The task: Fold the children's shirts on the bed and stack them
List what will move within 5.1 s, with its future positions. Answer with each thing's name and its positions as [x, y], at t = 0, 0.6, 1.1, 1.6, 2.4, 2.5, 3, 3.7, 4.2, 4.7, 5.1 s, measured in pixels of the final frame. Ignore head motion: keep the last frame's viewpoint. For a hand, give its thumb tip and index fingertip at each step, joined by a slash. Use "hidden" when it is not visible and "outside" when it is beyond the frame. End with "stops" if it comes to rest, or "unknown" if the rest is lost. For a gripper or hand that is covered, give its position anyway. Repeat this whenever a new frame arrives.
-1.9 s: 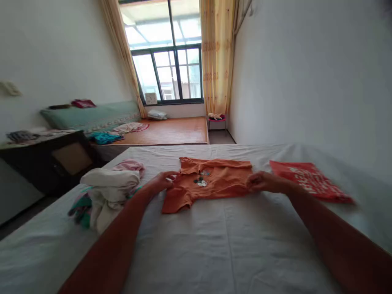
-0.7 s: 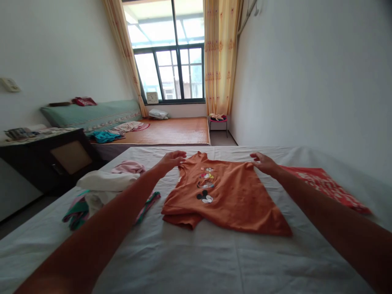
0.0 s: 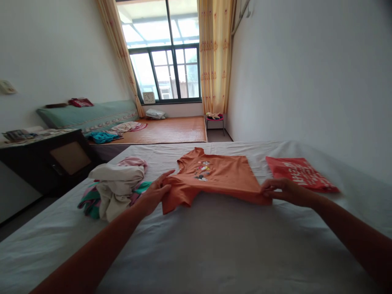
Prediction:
left hand: [175, 187]/[173, 171] [169, 210]/[173, 212] [175, 185]/[177, 187] [179, 167]/[176, 168] [171, 186]/[177, 179] [171, 176]/[174, 172] [188, 175]/[185, 173] [181, 175]/[186, 176] [198, 177]/[202, 173] [195, 177]/[194, 171] [191, 175]/[188, 172]
right hand: [264, 195]/[261, 196] [268, 212]/[265, 210] [263, 190]/[261, 190] [250, 170]/[252, 166] [257, 184]/[256, 185] [257, 182]/[258, 184] [212, 173]/[213, 174] [209, 174]/[202, 174] [209, 171]/[205, 172] [217, 171]/[218, 171] [234, 164]/[235, 161]

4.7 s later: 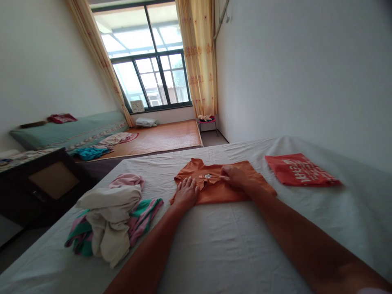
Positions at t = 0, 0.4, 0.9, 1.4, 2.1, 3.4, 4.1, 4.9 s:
orange cartoon-print T-shirt: [220, 183] [220, 184] [224, 184] [221, 181] [219, 190] [223, 188] [221, 189] [192, 195]
left hand: [198, 187]/[196, 180] [193, 185]/[189, 182] [188, 167]/[186, 165] [190, 166]/[191, 163] [186, 193]/[190, 194] [201, 198]/[204, 186] [192, 192]/[197, 189] [169, 177]/[174, 173]
right hand: [220, 178]/[221, 177] [236, 168]/[236, 164] [243, 164]/[243, 164] [249, 163]/[250, 161] [234, 184]/[223, 180] [213, 191]/[212, 181] [256, 182]/[263, 186] [188, 170]/[188, 178]

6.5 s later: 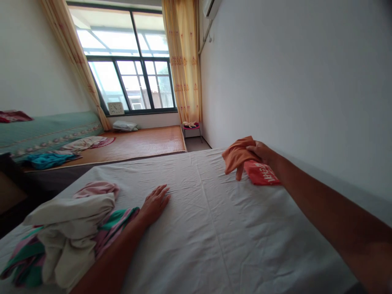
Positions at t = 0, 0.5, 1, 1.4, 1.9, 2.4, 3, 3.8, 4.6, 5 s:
white cartoon-print T-shirt: [69, 230] [69, 230] [69, 230] [76, 231] [181, 201] [194, 185] [193, 167] [185, 183] [193, 178] [192, 172]
left hand: [168, 197]/[170, 189] [169, 198]/[170, 191] [159, 197]/[164, 195] [100, 200]/[105, 196] [170, 184]/[175, 180] [173, 192]/[174, 194] [111, 172]/[111, 172] [164, 195]/[167, 190] [161, 203]/[165, 190] [128, 172]/[131, 169]

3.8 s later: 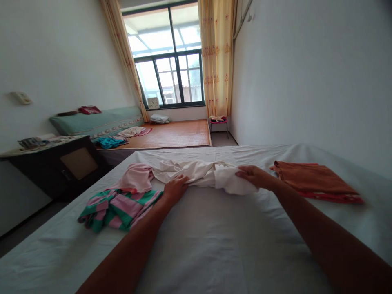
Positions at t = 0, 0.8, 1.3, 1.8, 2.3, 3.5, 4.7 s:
white cartoon-print T-shirt: [208, 176] [217, 173] [217, 167] [206, 175] [212, 174] [224, 175] [218, 120]
left hand: [187, 184]/[190, 180] [185, 190]/[189, 179] [158, 158]/[161, 156] [173, 181]/[174, 182] [162, 171]/[162, 171] [170, 167]/[172, 166] [70, 44]/[82, 58]
right hand: [236, 175]/[235, 178] [254, 153]/[250, 154] unknown

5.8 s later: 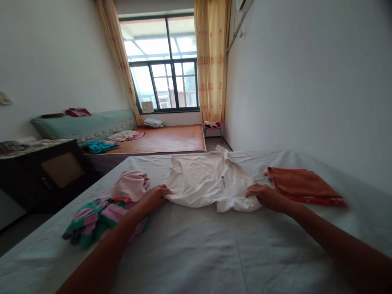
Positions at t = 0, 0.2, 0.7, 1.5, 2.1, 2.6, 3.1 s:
white cartoon-print T-shirt: [209, 181] [211, 177] [215, 196] [212, 197] [216, 197] stops
green and pink striped shirt: [98, 221] [98, 221] [98, 221] [98, 221] [114, 221] [109, 221] [89, 220]
left hand: [164, 198]/[173, 194] [159, 204]/[165, 201] [170, 188]/[168, 187] [167, 195]/[163, 196] [133, 213]/[133, 210] [131, 212]/[137, 200] unknown
right hand: [263, 197]/[246, 195] [267, 186]/[256, 182] unknown

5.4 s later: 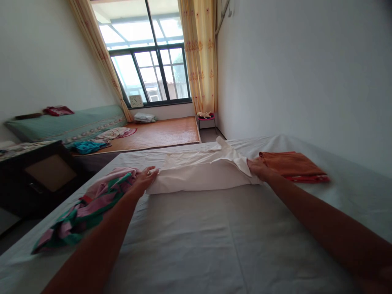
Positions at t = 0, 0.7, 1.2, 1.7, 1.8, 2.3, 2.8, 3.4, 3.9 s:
white cartoon-print T-shirt: [202, 170] [206, 175] [205, 177] [204, 177] [204, 177] [201, 178] [198, 176] [195, 172] [195, 172]
left hand: [158, 170]/[156, 169] [161, 189]/[164, 187] [162, 182]/[166, 181] [170, 180]/[176, 179] [170, 175]/[176, 173] [166, 159]/[165, 159] [173, 155]/[171, 151] [215, 189]/[220, 178] [211, 189]/[217, 179]

